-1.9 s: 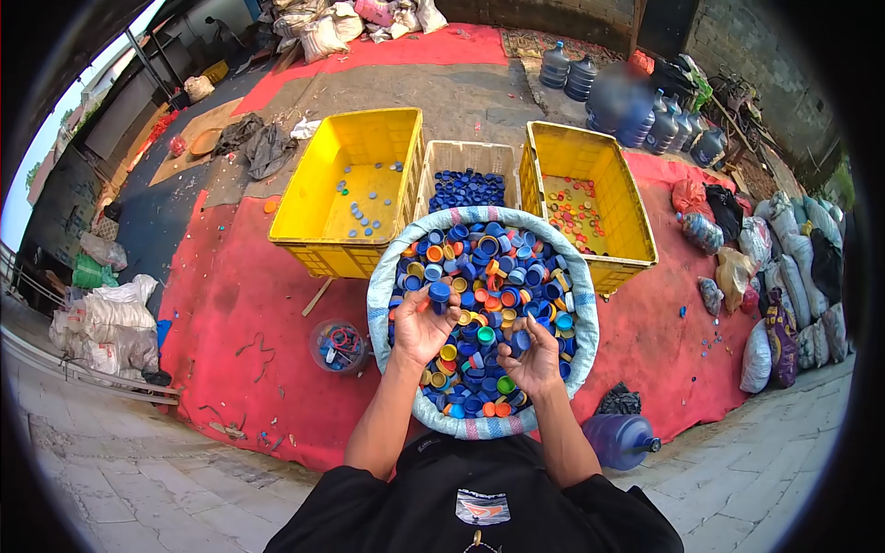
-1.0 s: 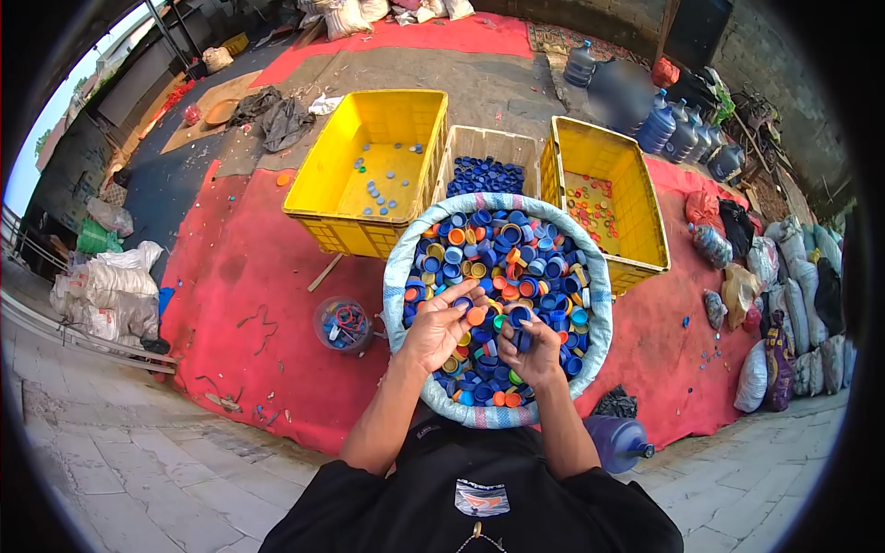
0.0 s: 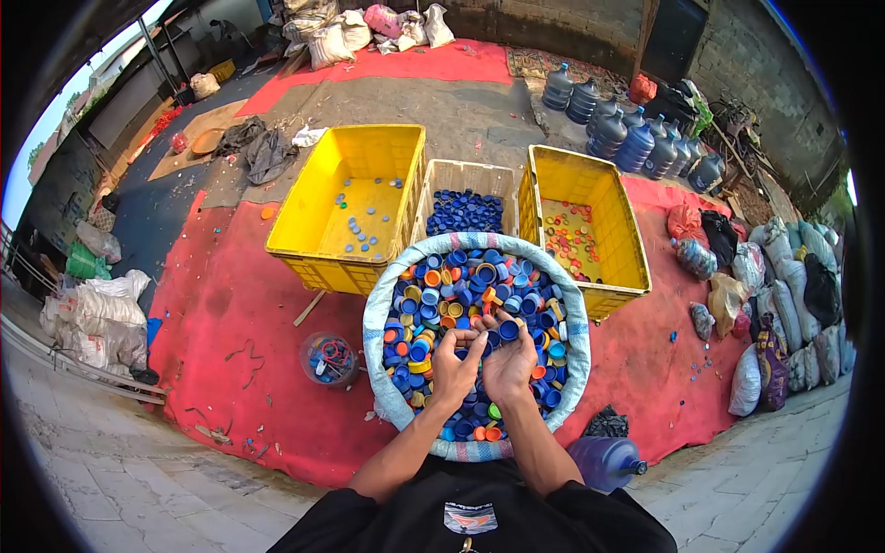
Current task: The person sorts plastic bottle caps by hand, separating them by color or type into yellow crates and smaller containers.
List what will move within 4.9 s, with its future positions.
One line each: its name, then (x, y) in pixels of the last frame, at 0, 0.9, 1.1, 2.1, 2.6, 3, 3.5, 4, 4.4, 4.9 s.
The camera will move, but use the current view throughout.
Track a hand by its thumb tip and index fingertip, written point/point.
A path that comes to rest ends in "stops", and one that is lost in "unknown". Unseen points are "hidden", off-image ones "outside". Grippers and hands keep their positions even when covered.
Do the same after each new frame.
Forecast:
bunch of orange bottle caps: hidden hidden hidden hidden hidden (488, 366) (526, 391) hidden hidden hidden
bunch of orange bottle caps: hidden hidden hidden hidden hidden hidden hidden (460, 324) (411, 355) (445, 332)
left hand: (486, 338)/(474, 338) (424, 165)/(445, 199) (419, 184)/(437, 202) (408, 368)/(411, 370) (402, 376)/(402, 375) (436, 348)/(430, 340) (473, 327)/(480, 307) (461, 323)/(459, 316) (404, 338)/(411, 338) (452, 329)/(447, 330)
right hand: (525, 325)/(500, 312) (506, 188)/(504, 187) (522, 214)/(518, 213) (485, 374)/(485, 355) (466, 370)/(457, 356) (488, 365)/(496, 344) (538, 376)/(529, 367) (502, 357)/(508, 344) (479, 332)/(479, 325) (493, 338)/(499, 328)

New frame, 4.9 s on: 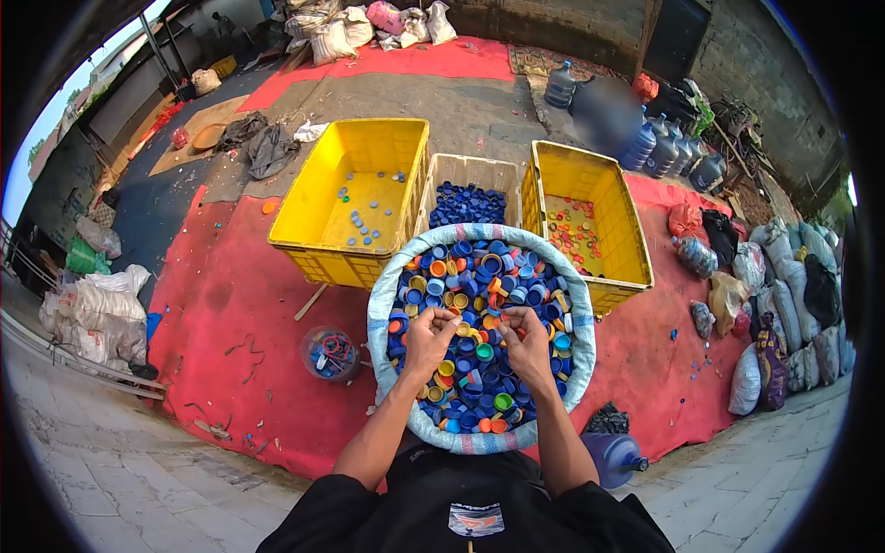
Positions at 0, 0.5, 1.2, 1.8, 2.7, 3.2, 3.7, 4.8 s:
bunch of orange bottle caps: hidden (539, 373) (525, 372) (521, 379) (606, 340) hidden hidden hidden
bunch of orange bottle caps: (451, 322) hidden hidden hidden (548, 306) hidden hidden hidden
red-orange bottle cap: hidden hidden hidden hidden hidden hidden (538, 364) (575, 386)
left hand: (458, 319)/(453, 320) (493, 310)/(497, 305) (477, 319)/(475, 304) (482, 323)/(495, 320) (557, 286)/(563, 286) (542, 223)/(544, 205) (406, 349)/(407, 340) (528, 400)/(544, 368)
right hand: (500, 327)/(506, 317) (549, 366)/(548, 361) (535, 363)/(532, 356) (529, 370)/(527, 363) (628, 335)/(611, 323) (644, 288)/(634, 285) (548, 360)/(560, 342) (584, 373)/(580, 362)

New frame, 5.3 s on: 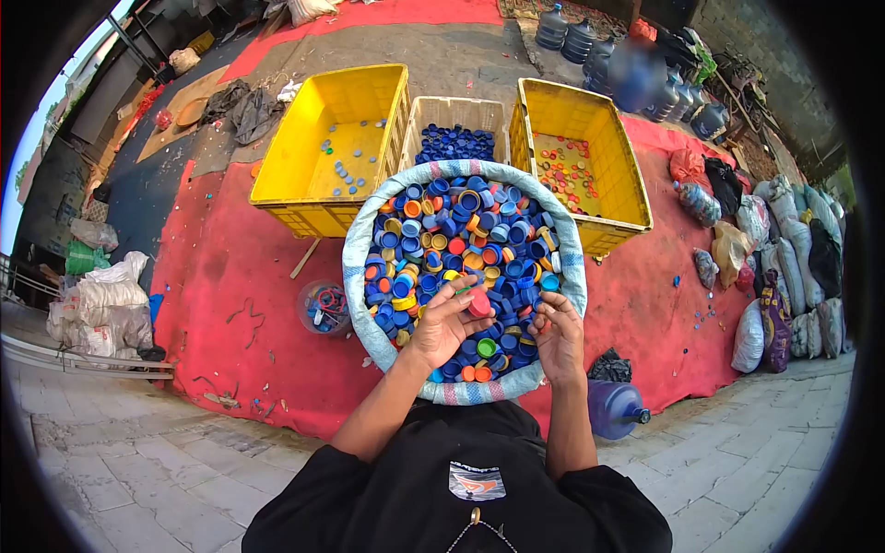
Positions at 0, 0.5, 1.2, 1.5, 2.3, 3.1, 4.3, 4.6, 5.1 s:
bunch of red bottle caps: (478, 303) (374, 309) hidden hidden hidden (439, 318) (617, 164) hidden hidden
left hand: (465, 296)/(475, 278) (358, 300)/(373, 299) (410, 322)/(410, 319) (450, 329)/(446, 319) (441, 313)/(437, 297) (449, 326)/(443, 311) (612, 140)/(611, 145) (608, 281)/(607, 255) (271, 474)/(313, 487)
right hand: (549, 306)/(547, 295) (466, 329)/(464, 308) (459, 333)/(457, 313) (468, 340)/(470, 320) (492, 315)/(508, 279) (486, 375)/(480, 351) (648, 199)/(634, 192) (619, 260)/(632, 246) (516, 282)/(547, 246)

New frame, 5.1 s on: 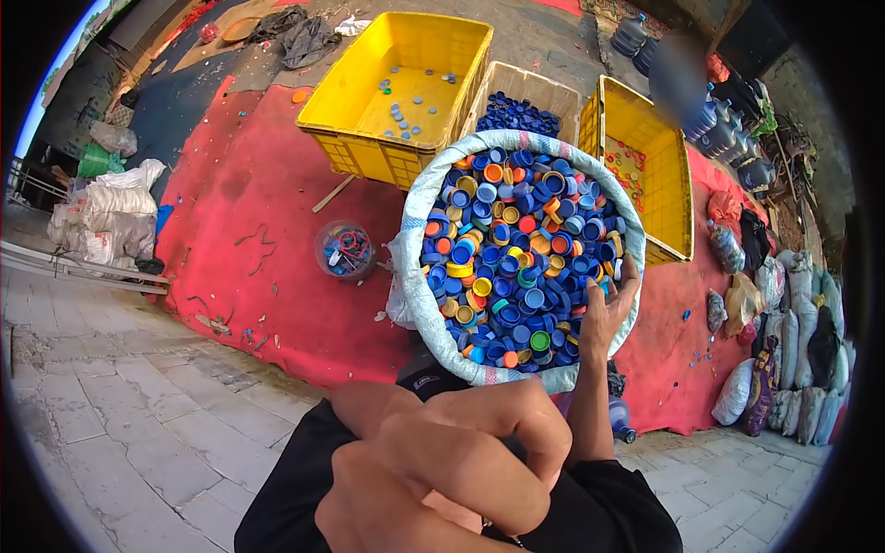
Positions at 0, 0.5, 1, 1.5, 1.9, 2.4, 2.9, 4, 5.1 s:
bunch of light blue bottle caps: hidden hidden hidden (532, 247) hidden hidden hidden hidden (564, 327)
light blue bottle cap: hidden hidden hidden hidden hidden (469, 196) (400, 271) hidden hidden
left hand: outside/(507, 549) (331, 550)/(312, 529) (386, 261)/(388, 246) (466, 220)/(461, 201) (501, 208)/(481, 178) (473, 196)/(472, 189) (392, 236)/(398, 258) (475, 247)/(477, 248) (480, 255)/(462, 235)
right hand: (592, 282)/(628, 255) (535, 276)/(564, 245) (498, 236)/(517, 210) (536, 249)/(541, 234) (549, 290)/(566, 270) (534, 257)/(546, 234) (491, 194)/(513, 172) (480, 267)/(499, 232) (572, 306)/(568, 307)

